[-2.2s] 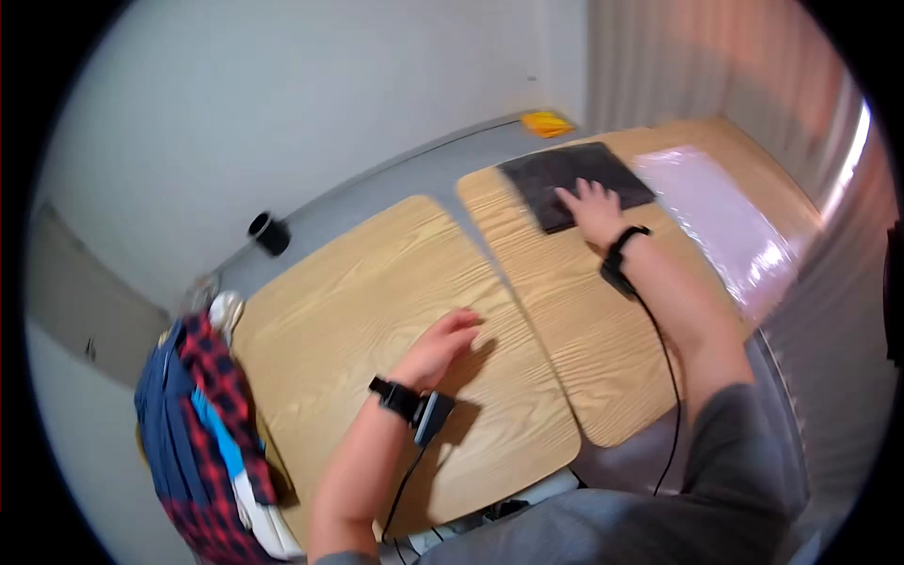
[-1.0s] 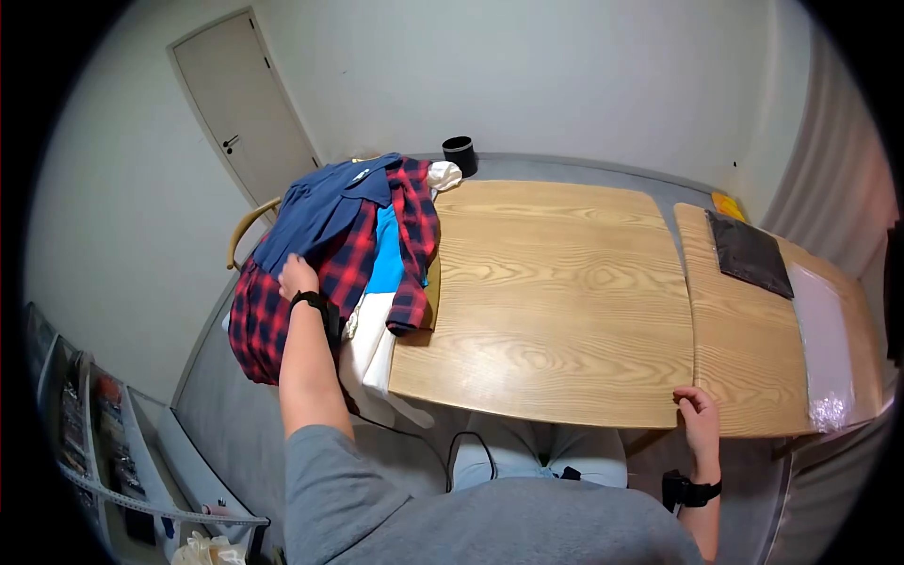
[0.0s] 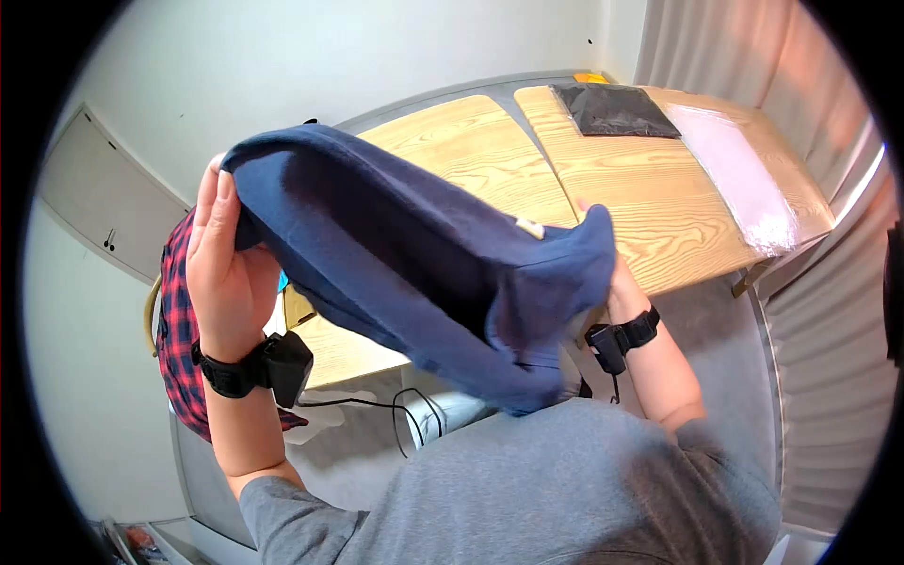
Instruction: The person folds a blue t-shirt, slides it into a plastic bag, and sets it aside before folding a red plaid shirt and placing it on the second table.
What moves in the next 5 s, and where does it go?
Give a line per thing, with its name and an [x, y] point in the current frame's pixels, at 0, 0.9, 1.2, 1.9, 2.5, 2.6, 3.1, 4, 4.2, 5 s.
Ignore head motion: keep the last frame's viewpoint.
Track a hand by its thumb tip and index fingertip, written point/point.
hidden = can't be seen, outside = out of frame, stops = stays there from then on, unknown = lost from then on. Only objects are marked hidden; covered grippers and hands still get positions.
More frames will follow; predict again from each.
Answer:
blue t-shirt with yellow collar: [417, 268] [427, 268] [442, 261] [440, 243] [461, 243] [462, 246] [453, 267] [450, 232] [458, 234] [459, 246]
left hand: [217, 183]/[250, 139] [268, 169]/[262, 158] [378, 300]/[378, 266] [402, 338]/[401, 294] [379, 353]/[380, 329] [390, 372]/[392, 348] [382, 381]/[395, 352] [344, 308]/[331, 296] [353, 324]/[341, 313] [423, 266]/[415, 240]
right hand: [566, 223]/[552, 227] [544, 132]/[554, 113] [521, 208]/[519, 178] [511, 111]/[512, 109] [636, 294]/[642, 298] [628, 313]/[634, 311] [622, 297]/[610, 293] [608, 211]/[605, 205] [602, 234]/[604, 231] [588, 274]/[601, 281]

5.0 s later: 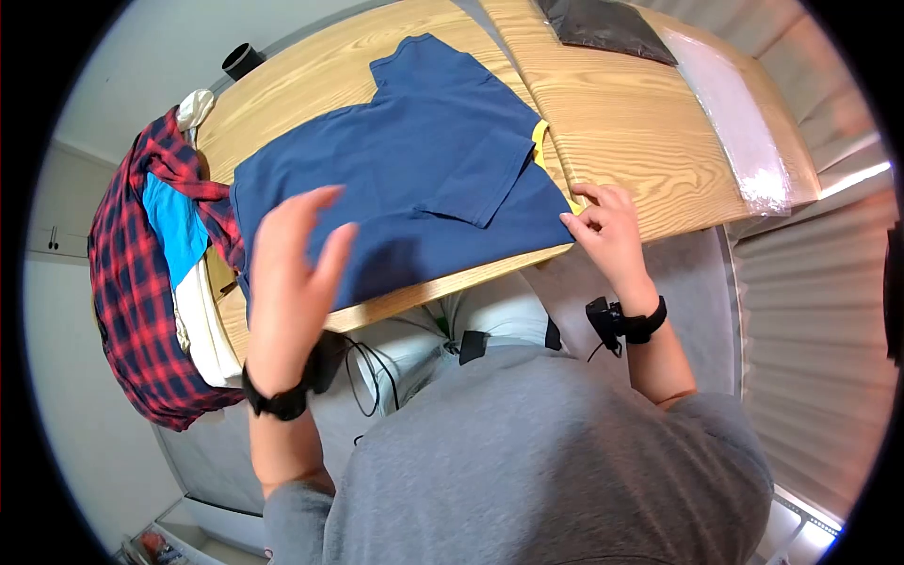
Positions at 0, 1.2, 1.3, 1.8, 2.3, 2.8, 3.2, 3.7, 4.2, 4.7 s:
blue t-shirt with yellow collar: [398, 184] [435, 175] [432, 178] [426, 183] [429, 183] [436, 183] [404, 182] [360, 182] [379, 198] [394, 204]
left hand: [345, 227]/[332, 191] [377, 202]/[401, 186] [374, 211]/[394, 195] [396, 171]/[414, 152] [376, 229]/[391, 217] [384, 255]/[412, 232] [435, 256]/[428, 196] [178, 153]/[179, 131] [257, 168]/[253, 146] [207, 231]/[207, 230]
right hand: [567, 217]/[583, 225] [582, 230]/[593, 230] [582, 230]/[595, 228] [585, 232]/[598, 227] [588, 229]/[597, 223] [606, 215]/[596, 200] [503, 249]/[499, 200] [543, 54]/[542, 43] [435, 46]/[451, 38] [460, 54]/[469, 55]

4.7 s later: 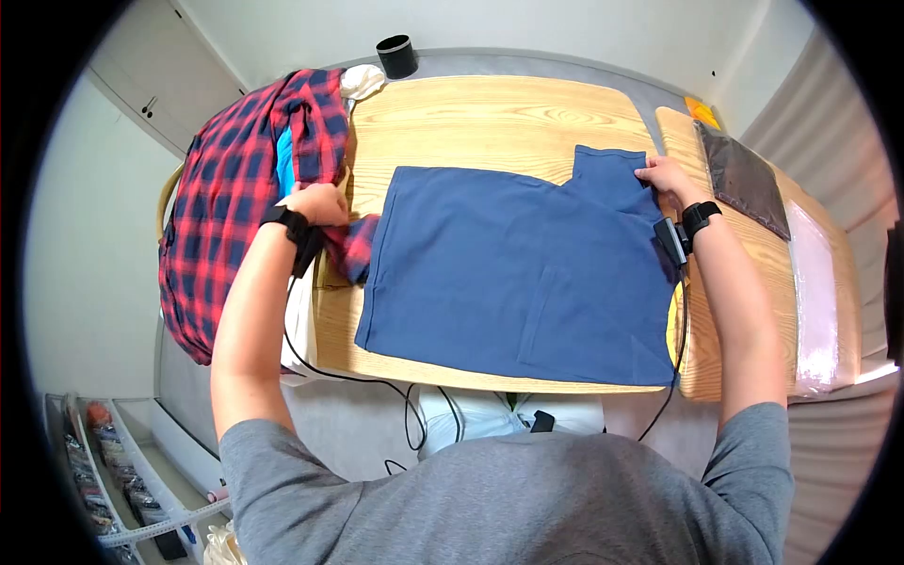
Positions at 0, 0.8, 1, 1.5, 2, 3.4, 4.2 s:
blue t-shirt with yellow collar: [520, 275] [531, 272] [536, 271] [530, 310] [539, 311] [547, 307] [548, 312]
left hand: [342, 215]/[338, 213] [422, 171]/[435, 152] [414, 169]/[424, 160] [382, 248]/[394, 245] [373, 238]/[383, 229] [598, 358]/[604, 349] [547, 279]/[534, 249]
right hand: [631, 168]/[639, 174] [650, 156]/[650, 158] [666, 158]/[656, 153] [644, 316]/[635, 288] [687, 262]/[669, 252] [674, 265]/[669, 257] [667, 256]/[671, 254]

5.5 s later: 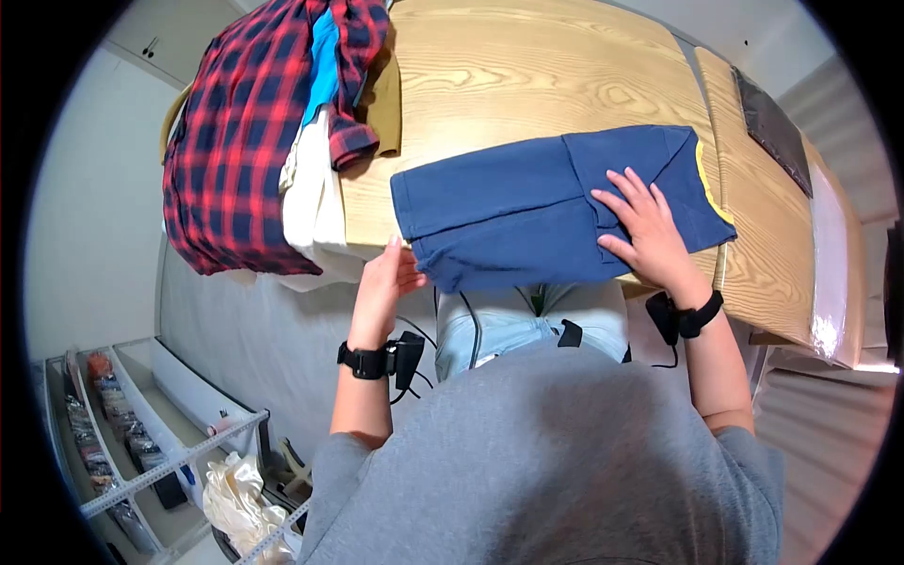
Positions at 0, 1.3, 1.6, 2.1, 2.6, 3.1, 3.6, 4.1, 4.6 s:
blue t-shirt with yellow collar: [554, 209] [556, 212] [560, 208] [556, 211] [593, 180] [614, 191] [629, 188] [623, 195] [630, 195]
left hand: [391, 233]/[415, 253] [404, 237]/[427, 259] [410, 226]/[429, 256] [406, 222]/[418, 239] [609, 88]/[591, 118] [690, 162]/[678, 173] [713, 150]/[693, 149] [709, 174]/[692, 174] [625, 242]/[647, 179]
right hand: [603, 238]/[600, 192] [453, 243]/[443, 231] [455, 273]/[437, 230] [553, 224]/[555, 174] [561, 230]/[556, 189] [721, 206]/[686, 184] [675, 243]/[686, 220] [682, 251]/[689, 233] [714, 237]/[731, 225]

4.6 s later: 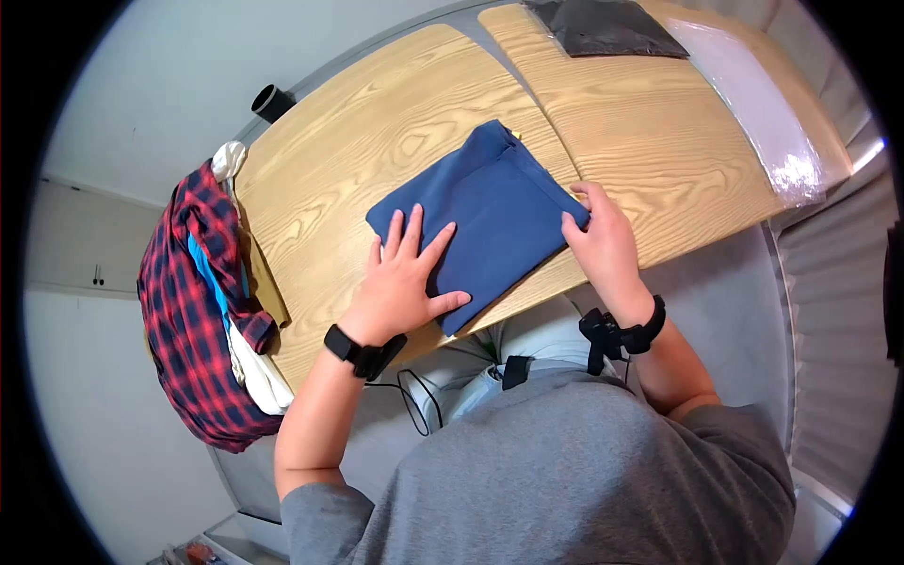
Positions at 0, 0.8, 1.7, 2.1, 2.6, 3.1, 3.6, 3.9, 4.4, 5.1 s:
blue t-shirt with yellow collar: [477, 226] [488, 220] [488, 223] [482, 225] [468, 226] [463, 225] stops
left hand: [465, 294]/[451, 222] [379, 200]/[373, 201] [380, 198]/[376, 212] [382, 199]/[377, 209] [442, 301]/[415, 228] [450, 312]/[420, 233] [450, 316]/[409, 240] unknown
right hand: [565, 214]/[578, 185] [464, 120]/[500, 122] [487, 130]/[512, 130] [468, 137]/[469, 114] [477, 246]/[458, 199] [504, 254]/[487, 197] [741, 122]/[749, 115] [756, 123]/[761, 125] stops

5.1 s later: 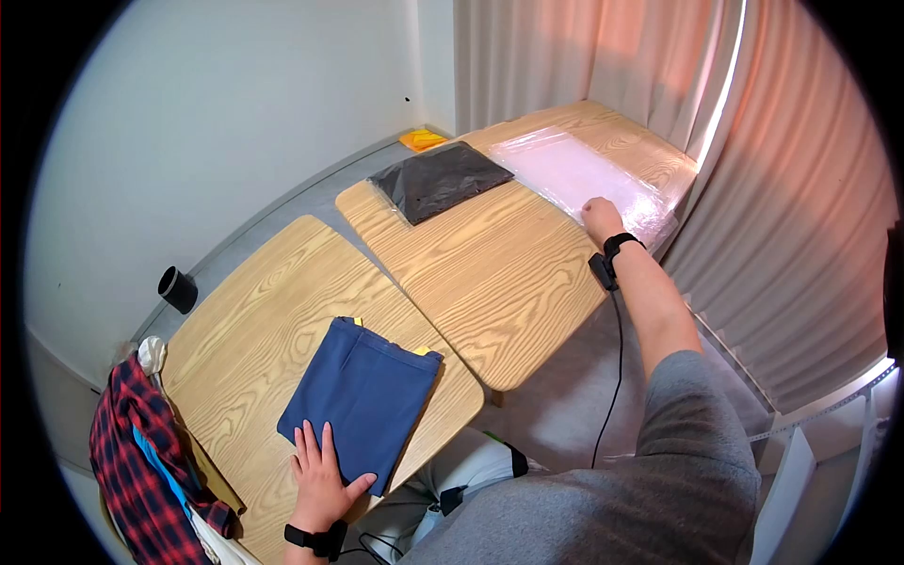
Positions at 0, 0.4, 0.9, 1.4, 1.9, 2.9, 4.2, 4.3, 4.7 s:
blue t-shirt with yellow collar: [360, 401] [360, 401] [360, 401] [365, 399] [321, 457] [313, 505] [450, 380] [517, 311] [530, 300]
clear plastic bag: [582, 181] [582, 182] [583, 184] [579, 204] [386, 337] [353, 385] [353, 385] [364, 381] [378, 357]
right hand: [580, 209]/[586, 205] [576, 216]/[583, 210] [583, 204]/[587, 206] [524, 169]/[524, 174] [313, 354]/[321, 353] [339, 532]/[320, 531] [486, 418]/[461, 413] [538, 377]/[519, 363] [545, 356]/[537, 339]

